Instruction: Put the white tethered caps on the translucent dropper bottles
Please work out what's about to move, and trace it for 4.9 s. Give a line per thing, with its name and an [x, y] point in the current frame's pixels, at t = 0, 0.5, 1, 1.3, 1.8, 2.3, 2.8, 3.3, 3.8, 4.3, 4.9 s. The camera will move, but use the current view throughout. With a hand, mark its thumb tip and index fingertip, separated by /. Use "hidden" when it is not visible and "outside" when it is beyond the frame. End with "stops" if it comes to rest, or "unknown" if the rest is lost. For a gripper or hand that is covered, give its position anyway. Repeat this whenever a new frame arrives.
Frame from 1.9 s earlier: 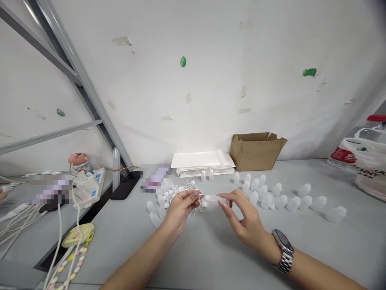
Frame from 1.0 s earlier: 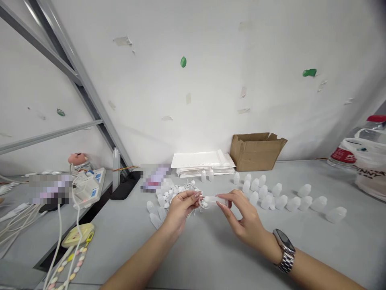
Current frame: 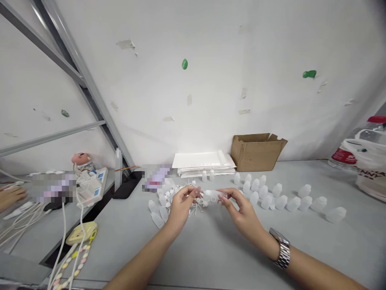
translucent dropper bottle: [212, 196] [211, 202] [223, 178] [219, 177] stops
translucent dropper bottle: hidden [240, 196] [240, 196] [240, 196] [238, 196] [214, 194] [207, 205] [208, 204] stops
white tethered cap: hidden hidden hidden hidden [181, 192] [187, 186] [200, 196] [203, 197] stops
left hand: [199, 188]/[201, 192] [198, 189]/[200, 192] [183, 185]/[183, 191] [184, 186]/[183, 192] [186, 196]/[182, 198] [188, 185]/[185, 187] [204, 192]/[198, 197] [204, 194]/[205, 193] [204, 195]/[205, 195] [203, 193]/[204, 191] [209, 198]/[206, 192]
right hand: [222, 196]/[218, 194] [215, 205]/[213, 199] [223, 175]/[226, 176] [219, 175]/[223, 175] [235, 199]/[240, 200] [211, 198]/[213, 201] [207, 210]/[208, 216] [208, 209]/[211, 214] [208, 209]/[208, 212] [208, 210]/[210, 212] [210, 208]/[212, 211]

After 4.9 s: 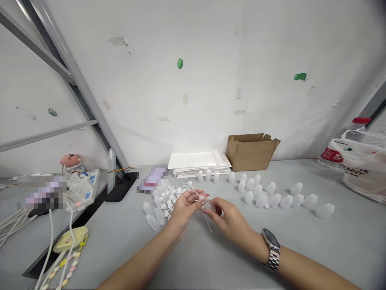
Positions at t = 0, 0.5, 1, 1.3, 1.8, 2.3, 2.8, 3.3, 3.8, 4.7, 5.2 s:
translucent dropper bottle: [207, 205] [206, 207] [206, 204] [206, 203] [205, 206] [205, 204] [207, 206] [208, 206] [208, 204] [216, 188] [212, 188]
left hand: [205, 199]/[202, 192] [201, 195]/[206, 198] [205, 200]/[208, 197] [200, 193]/[203, 193] [200, 193]/[209, 197] [199, 192]/[202, 192] [203, 197]/[211, 196] [202, 196]/[206, 196] [198, 191]/[207, 189] [186, 193]/[182, 195] [186, 204]/[185, 204]
right hand: [206, 208]/[208, 211] [204, 207]/[208, 219] [208, 207]/[202, 205] [208, 208]/[206, 204] [205, 207]/[210, 219] [204, 205]/[203, 208] [212, 204]/[213, 219] [209, 204]/[208, 216] [213, 201]/[207, 216] [220, 188]/[213, 193] [217, 189]/[210, 197]

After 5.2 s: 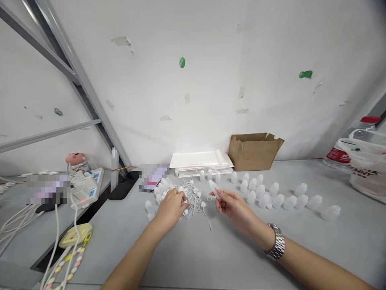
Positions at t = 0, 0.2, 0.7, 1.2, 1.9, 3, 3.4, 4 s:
translucent dropper bottle: [214, 188] [214, 189] [212, 191] [207, 204] [208, 202] [209, 202] [206, 201] [211, 196]
white tethered cap: hidden hidden [189, 191] [199, 196] [201, 196] [203, 196] [200, 196] [203, 190]
left hand: [188, 203]/[186, 203] [189, 199]/[187, 200] [190, 191]/[190, 190] [198, 191]/[199, 191] [200, 192]/[201, 191] [201, 193]/[201, 194] [199, 191]/[199, 191] [187, 180]/[196, 180]
right hand: [219, 189]/[211, 196] [218, 190]/[211, 197] [215, 192]/[213, 202] [207, 207]/[205, 210] [212, 198]/[209, 205] [209, 204]/[211, 209] [207, 207]/[208, 205] [218, 194]/[212, 207]

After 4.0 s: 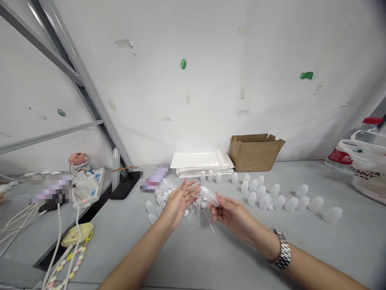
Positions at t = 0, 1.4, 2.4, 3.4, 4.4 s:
translucent dropper bottle: [211, 197] [207, 201] [208, 199] [208, 199] [207, 205]
white tethered cap: [204, 190] [201, 197] [202, 195] [202, 193] [206, 199]
left hand: [188, 180]/[196, 180] [190, 185]/[196, 183] [194, 185]/[201, 189] [193, 186]/[194, 185] [185, 181]/[187, 179]
right hand: [218, 195]/[212, 207] [212, 199]/[217, 215] [214, 199]/[216, 212] [210, 203]/[207, 204] [206, 209]/[206, 213]

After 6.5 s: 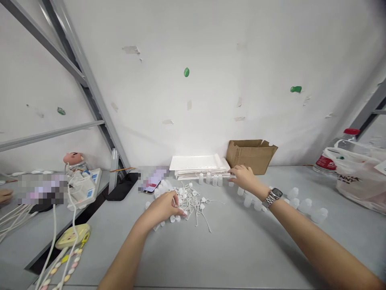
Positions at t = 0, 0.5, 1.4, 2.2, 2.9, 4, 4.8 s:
translucent dropper bottle: [232, 180] [216, 199] [208, 208] [209, 207] [208, 210] [209, 206] [208, 205]
white tethered cap: hidden [182, 203] [185, 195] [183, 196] [187, 197] [195, 198] [199, 199]
left hand: [185, 213]/[177, 206] [186, 207]/[182, 205] [186, 193]/[185, 196] [184, 197]/[182, 201] [187, 195]/[185, 198] [195, 196]/[195, 198] [197, 200]/[195, 204]
right hand: [228, 178]/[228, 175] [217, 199]/[213, 198] [205, 213]/[210, 217] [205, 212]/[212, 218] [206, 215]/[211, 219] [205, 210]/[212, 216] [205, 211]/[212, 217]

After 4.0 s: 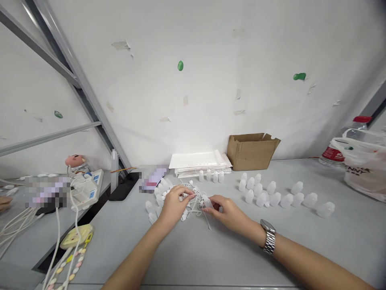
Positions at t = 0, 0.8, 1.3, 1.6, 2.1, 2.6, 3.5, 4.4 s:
white tethered cap: [195, 196] [198, 197] [200, 199] [201, 196] [200, 195] [201, 196] [203, 197] [204, 193]
left hand: [194, 194]/[195, 196] [197, 198]/[194, 202] [204, 210]/[202, 214] [203, 196]/[195, 194] [199, 192]/[197, 188] [199, 192]/[200, 189] [201, 192]/[202, 189] [202, 191]/[204, 185]
right hand: [205, 208]/[212, 213] [205, 208]/[213, 214] [206, 206]/[211, 211] [205, 206]/[204, 203] [209, 207]/[205, 198] [207, 207]/[204, 204] [209, 201]/[212, 211] [210, 195]/[209, 207]

